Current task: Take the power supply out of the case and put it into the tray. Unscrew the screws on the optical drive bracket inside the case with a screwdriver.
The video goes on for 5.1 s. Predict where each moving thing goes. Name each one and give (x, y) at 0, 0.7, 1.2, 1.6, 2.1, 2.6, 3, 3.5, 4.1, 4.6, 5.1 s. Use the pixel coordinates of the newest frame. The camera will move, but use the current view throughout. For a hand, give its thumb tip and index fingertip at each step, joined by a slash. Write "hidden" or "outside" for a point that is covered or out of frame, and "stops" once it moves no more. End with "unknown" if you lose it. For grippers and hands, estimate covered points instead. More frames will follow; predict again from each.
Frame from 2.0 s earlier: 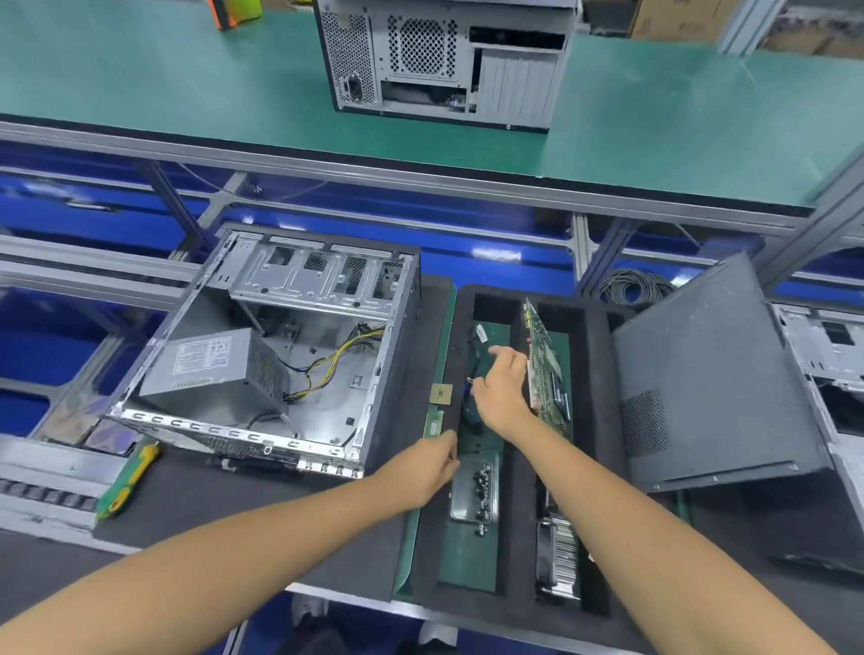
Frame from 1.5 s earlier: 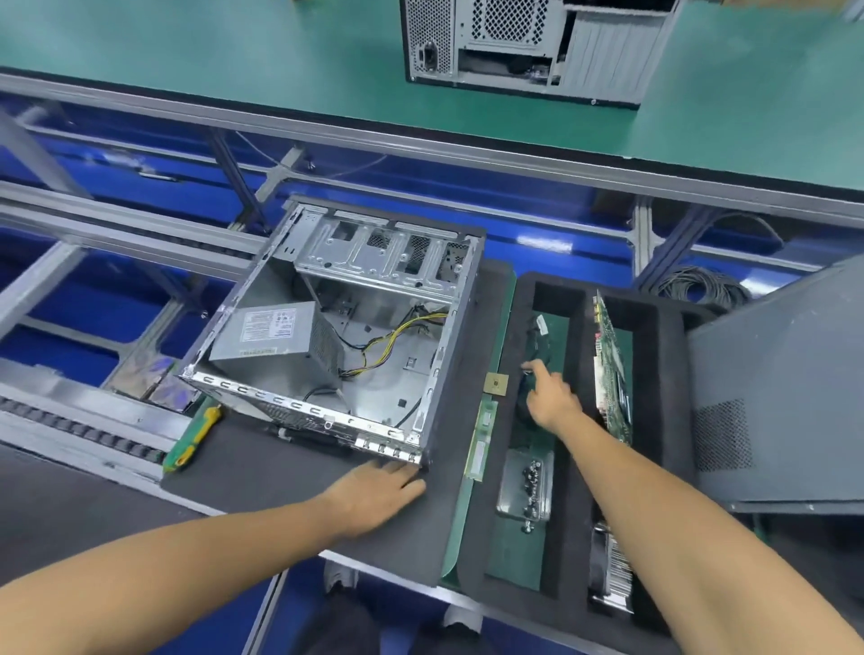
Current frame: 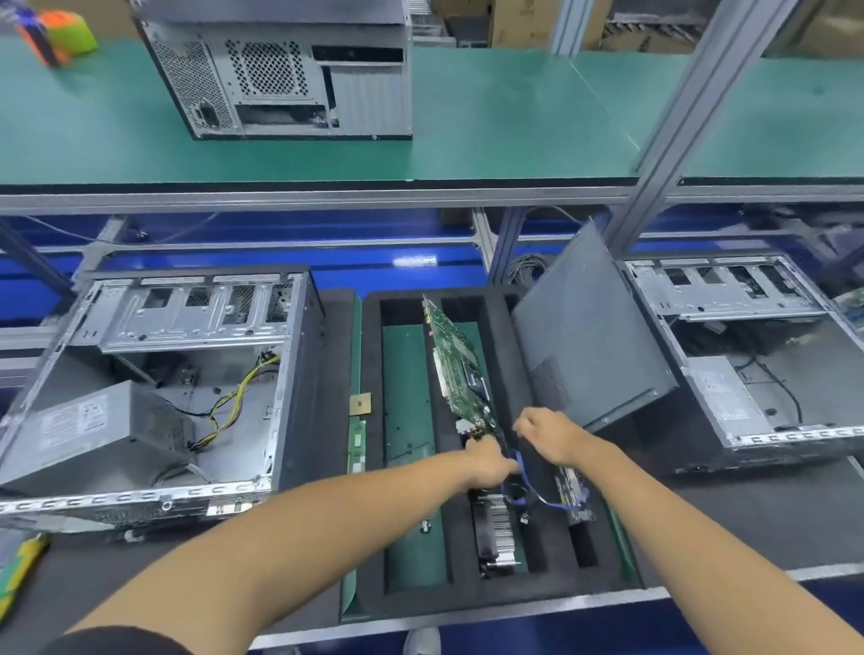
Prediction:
grey power supply with yellow wires: (101, 439) (115, 443) (140, 439) (148, 415) outside (206, 225) (346, 293) (377, 326) (398, 334) (403, 343) (411, 367)
blue data cable: (535, 489) (520, 473) stops
left hand: (520, 464)/(494, 448) (152, 412)/(142, 362) (109, 454)/(131, 371) (120, 423)/(164, 343) outside (72, 178)/(88, 132) (321, 269)/(273, 252) (393, 292)/(321, 290) (412, 305)/(382, 287) (402, 335)/(393, 321) (386, 380)/(389, 330)
right hand: (525, 421)/(519, 434) (270, 388)/(284, 350) (277, 377)/(290, 342) (282, 374)/(289, 340) (221, 394)/(218, 340) (291, 275)/(263, 280) (383, 247)/(380, 249) (384, 270)/(390, 271) (397, 277)/(406, 273) (406, 300)/(409, 298) (387, 323)/(387, 318)

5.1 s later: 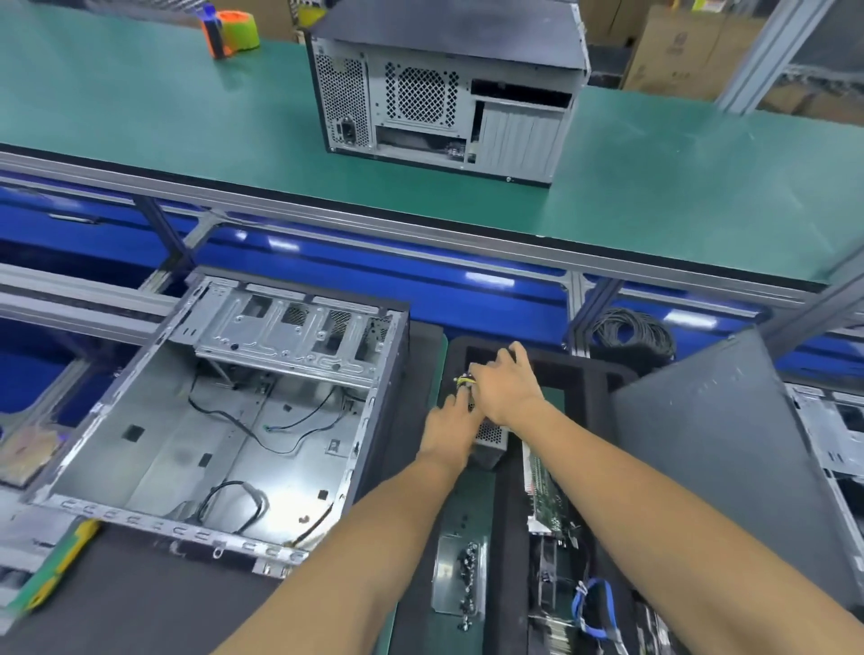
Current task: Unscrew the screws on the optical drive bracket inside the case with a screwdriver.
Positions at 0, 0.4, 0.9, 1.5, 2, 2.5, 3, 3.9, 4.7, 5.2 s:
grey power supply with yellow wires: (489, 432) (480, 441) (460, 424) stops
open metal computer case: (236, 419) (236, 419) (253, 431) (239, 435) stops
green and yellow screwdriver: (57, 563) (57, 563) (67, 555) (80, 546) (66, 611) (122, 606) (135, 595) (111, 610) outside outside
black-handled cutting pliers: hidden hidden hidden (154, 563) (173, 565) (174, 593) (173, 594) (174, 586) outside outside
left hand: (461, 444)/(476, 389) (430, 454)/(454, 405) (195, 462)/(209, 428) (44, 587)/(29, 567) (45, 641)/outside (107, 614)/(125, 638) (146, 628)/(132, 624) (115, 642)/(87, 646) outside outside
right hand: (479, 386)/(479, 378) (466, 402)/(468, 386) (312, 454)/(329, 430) (170, 613)/(176, 542) (190, 618)/(185, 567) (127, 618)/(164, 597) (297, 608)/(308, 569) (436, 649)/(462, 654) outside outside

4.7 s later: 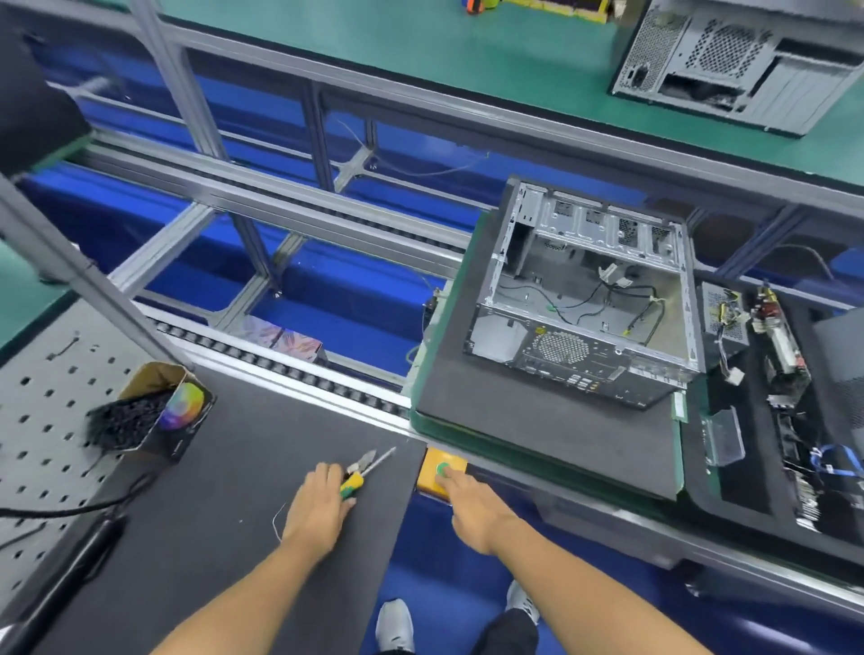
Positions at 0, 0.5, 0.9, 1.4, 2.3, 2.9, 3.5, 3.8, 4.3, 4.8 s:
green and yellow screwdriver: (351, 485) (343, 485) (343, 482) (352, 480) (607, 348) (755, 371) (785, 346) (753, 340) (728, 294) (677, 288)
black-handled cutting pliers: (356, 469) (353, 465) (355, 464) (349, 471) (589, 346) (651, 410) (675, 410) (474, 430) stops
left hand: (352, 500)/(341, 481) (344, 507)/(333, 477) (347, 517)/(347, 478) (353, 494)/(344, 468) (601, 339)/(596, 349) (652, 419)/(655, 404) (691, 401)/(688, 385) (678, 291)/(670, 278) (614, 285)/(604, 272) (566, 275)/(550, 260)
right hand: (467, 508)/(441, 472) (453, 516)/(440, 482) (548, 561)/(537, 545) (596, 476)/(589, 456) (598, 379)/(620, 371) (758, 386)/(769, 385) (771, 349)/(794, 350) (753, 351)/(771, 344) (721, 296)/(734, 291) (677, 287)/(691, 285)

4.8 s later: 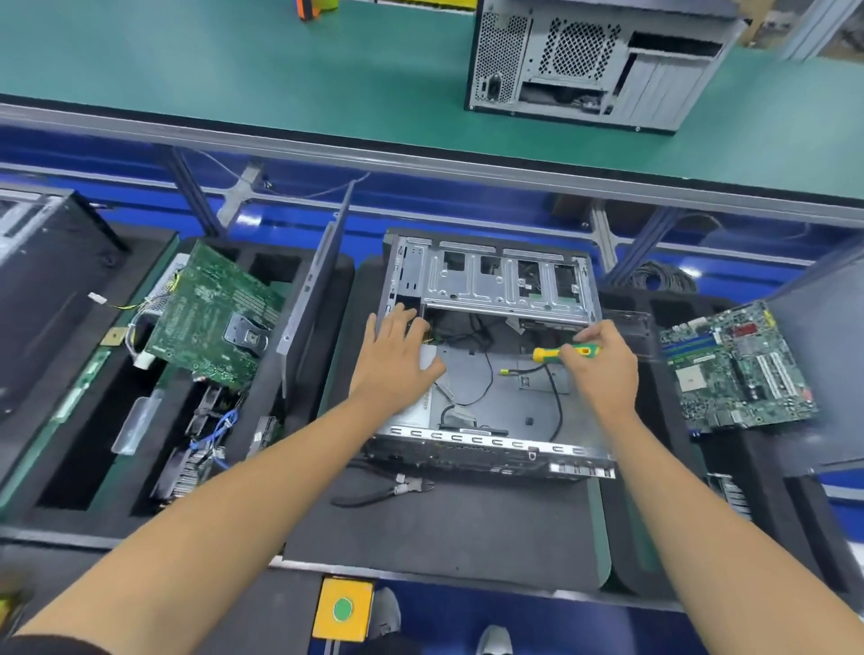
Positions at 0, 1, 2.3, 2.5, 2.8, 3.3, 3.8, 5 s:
black-handled cutting pliers: (389, 488) (406, 480) (454, 498) stops
black and yellow wire bundle: hidden hidden (468, 331) (469, 334) (469, 333) (474, 337) (497, 349) (479, 341)
left hand: (440, 357)/(423, 335) (373, 499)/(399, 477) (448, 366)/(455, 319) (447, 365)/(453, 327) (450, 356)/(442, 318) (470, 361)/(433, 317) (472, 365)/(473, 355) (453, 357)/(474, 358)
right hand: (564, 352)/(579, 346) (559, 348)/(574, 348) (567, 351)/(581, 349) (567, 351)/(581, 349) (566, 350)/(581, 347) (575, 344)/(591, 344) (583, 350)/(595, 350) (580, 351)/(591, 350)

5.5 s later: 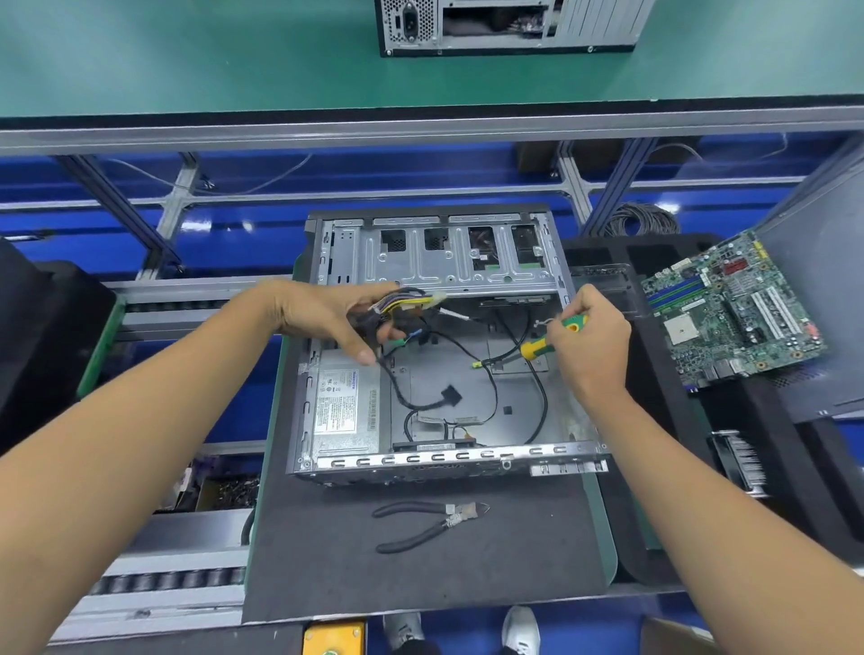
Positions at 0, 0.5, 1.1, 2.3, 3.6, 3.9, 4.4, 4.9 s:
green and yellow screwdriver: (551, 339) (552, 338) (557, 331) (546, 335) (575, 328) (578, 327) (573, 326) (634, 301)
black and yellow wire bundle: (398, 308) (376, 351) (441, 342) (403, 326) stops
black cable with white label: hidden hidden hidden (447, 362) (486, 360) (495, 353) (488, 351) (506, 272)
left hand: (372, 366)/(411, 327) (423, 352)/(371, 343) (412, 338)/(444, 321) (460, 318)/(458, 327) (487, 382)/(515, 347) (504, 374)/(492, 348) (499, 363)/(497, 350) (536, 225)/(540, 219)
right hand: (555, 329)/(567, 326) (555, 328)/(566, 326) (561, 322)/(574, 322) (550, 328)/(566, 328) (580, 322)/(594, 324) (582, 321)/(596, 323) (580, 319)/(594, 323) (634, 297)/(654, 301)

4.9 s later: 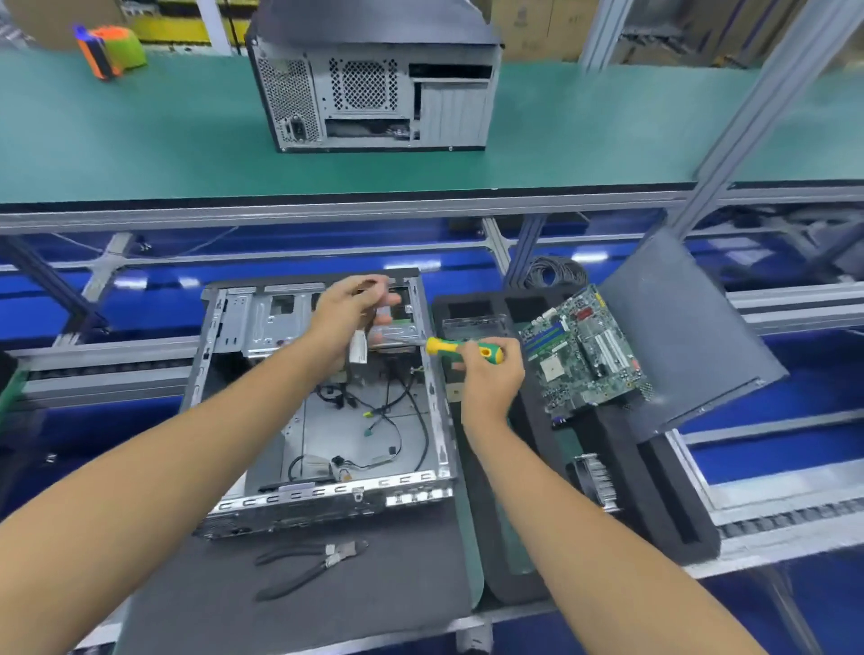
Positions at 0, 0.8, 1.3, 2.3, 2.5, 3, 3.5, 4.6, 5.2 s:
green and yellow screwdriver: (464, 350) (637, 349) (607, 323) (373, 249) (363, 245) (340, 243) (337, 245) (336, 256) (341, 263)
black cable with white label: (362, 331) (577, 428) (576, 428) hidden hidden hidden hidden hidden hidden
left hand: (383, 293)/(387, 287) (592, 428)/(559, 389) (575, 447)/(565, 420) (350, 309)/(354, 297) (349, 305)/(353, 302) (348, 302)/(351, 305) (349, 303)/(349, 308) (352, 304)/(349, 308) (360, 315)/(349, 309)
right hand: (465, 347)/(479, 349) (620, 346)/(632, 354) (588, 322)/(606, 327) (362, 251)/(380, 255) (351, 248)/(368, 252) (327, 220)/(346, 227) (325, 215)/(340, 233) (319, 236)/(335, 239) (344, 265)/(329, 262)

